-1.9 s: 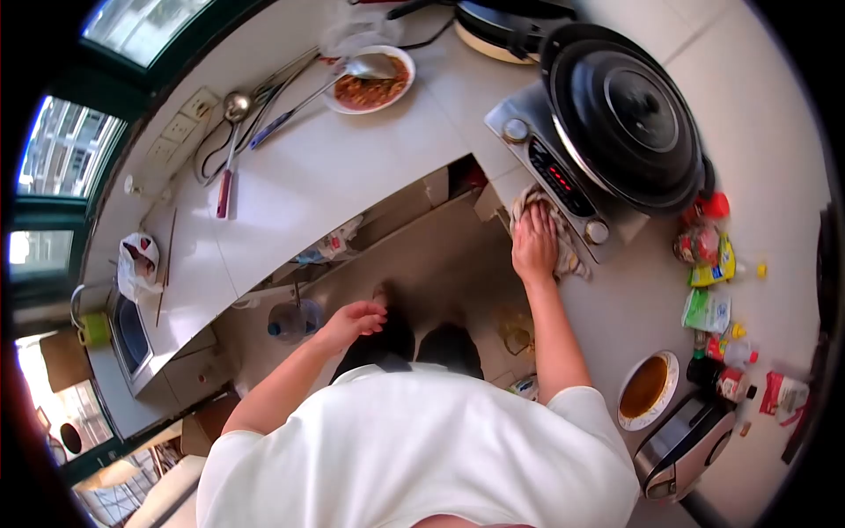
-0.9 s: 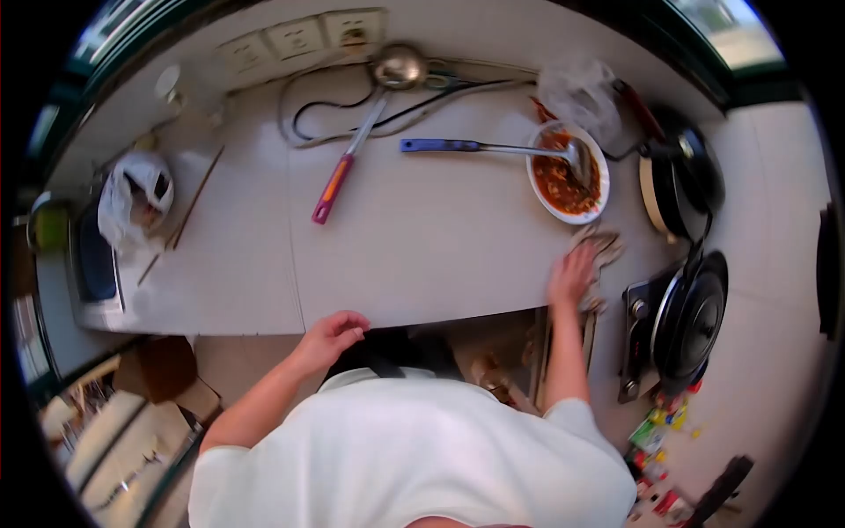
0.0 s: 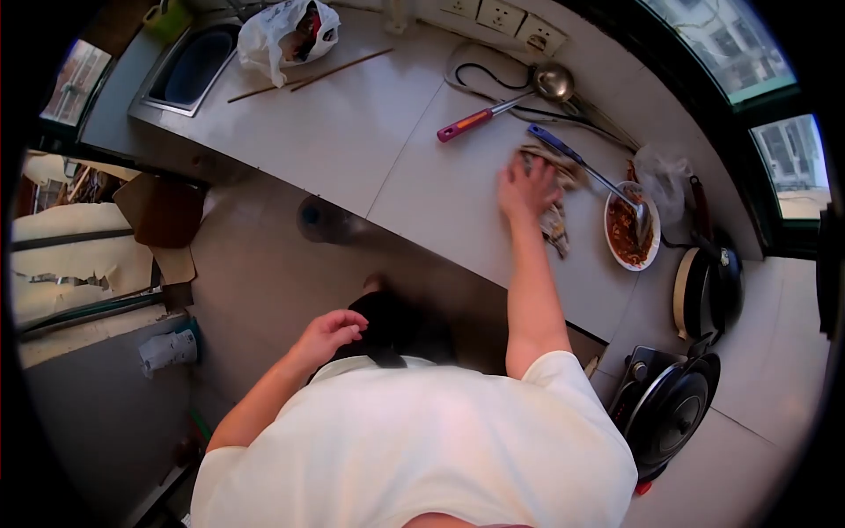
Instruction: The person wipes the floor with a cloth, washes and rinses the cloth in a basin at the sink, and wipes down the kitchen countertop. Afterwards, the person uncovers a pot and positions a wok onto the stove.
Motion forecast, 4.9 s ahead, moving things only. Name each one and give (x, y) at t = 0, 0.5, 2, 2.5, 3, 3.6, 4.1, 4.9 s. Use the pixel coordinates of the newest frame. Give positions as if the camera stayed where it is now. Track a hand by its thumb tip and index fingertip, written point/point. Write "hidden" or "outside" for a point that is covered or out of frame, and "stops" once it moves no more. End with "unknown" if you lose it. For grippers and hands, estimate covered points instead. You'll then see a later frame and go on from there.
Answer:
beige patterned cloth: (553, 193) (524, 163) (232, 106) (285, 23) (208, 86) (138, 101) (143, 106) (294, 76)
left hand: (357, 329)/(365, 322) (297, 323)/(305, 317) (161, 260)/(167, 256) (140, 209)/(145, 206) (143, 168)/(149, 167) (116, 185)/(120, 183) (112, 192)/(116, 190) (149, 159)/(156, 157)
right hand: (507, 174)/(521, 156) (483, 153)/(501, 135) (215, 109)/(222, 91) (278, 21)/(288, 8) (190, 116)/(195, 99) (129, 117)/(129, 107) (138, 124)/(137, 113) (282, 97)/(283, 81)

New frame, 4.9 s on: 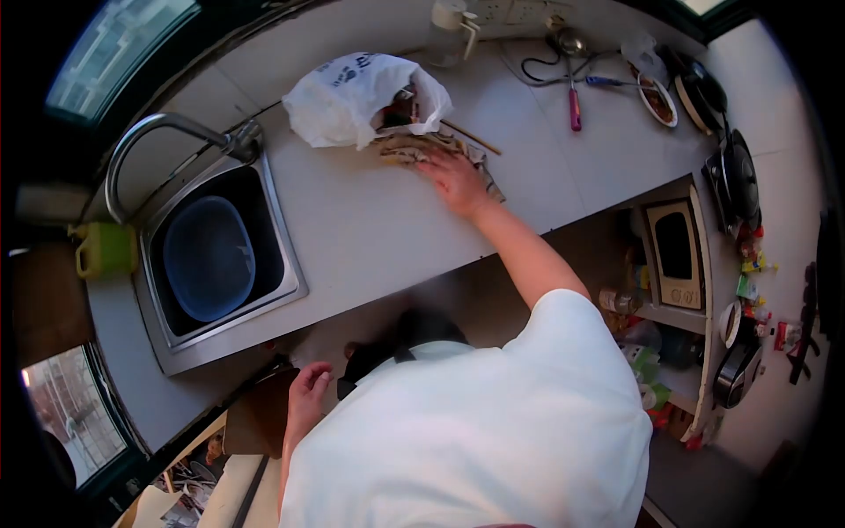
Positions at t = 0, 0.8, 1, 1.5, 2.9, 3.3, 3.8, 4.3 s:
beige patterned cloth: (436, 153) (498, 126) stops
left hand: (328, 378)/(329, 369) (369, 356)/(372, 354) (377, 358)/(380, 355) (475, 395)/(478, 391) (615, 261)/(615, 255) (569, 263)/(567, 262) (724, 195)/(717, 194) (721, 199)/(716, 195)
right hand: (438, 182)/(423, 166) (475, 101)/(478, 90) (560, 227)/(551, 221) (537, 432)/(545, 422) (747, 310)/(751, 301) (764, 254)/(762, 251) (736, 234)/(729, 231) (740, 231)/(732, 226)

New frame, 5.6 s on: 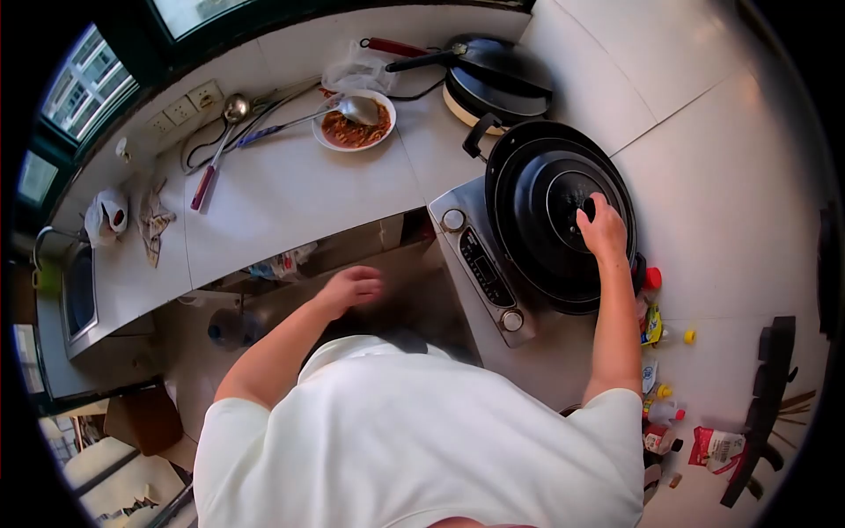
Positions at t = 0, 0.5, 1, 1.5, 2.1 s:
black wok lid with knob: (568, 215) (603, 155) (502, 41) (489, 54) (479, 45)
left hand: (375, 285)/(379, 276) (309, 293)/(312, 289) (278, 268)/(282, 264) (260, 271)/(265, 270) (308, 263)/(309, 270)
right hand: (583, 209)/(595, 197) (632, 141)/(637, 139) (519, 19)/(531, 19) (502, 39)/(516, 36) (561, 60)/(570, 57)

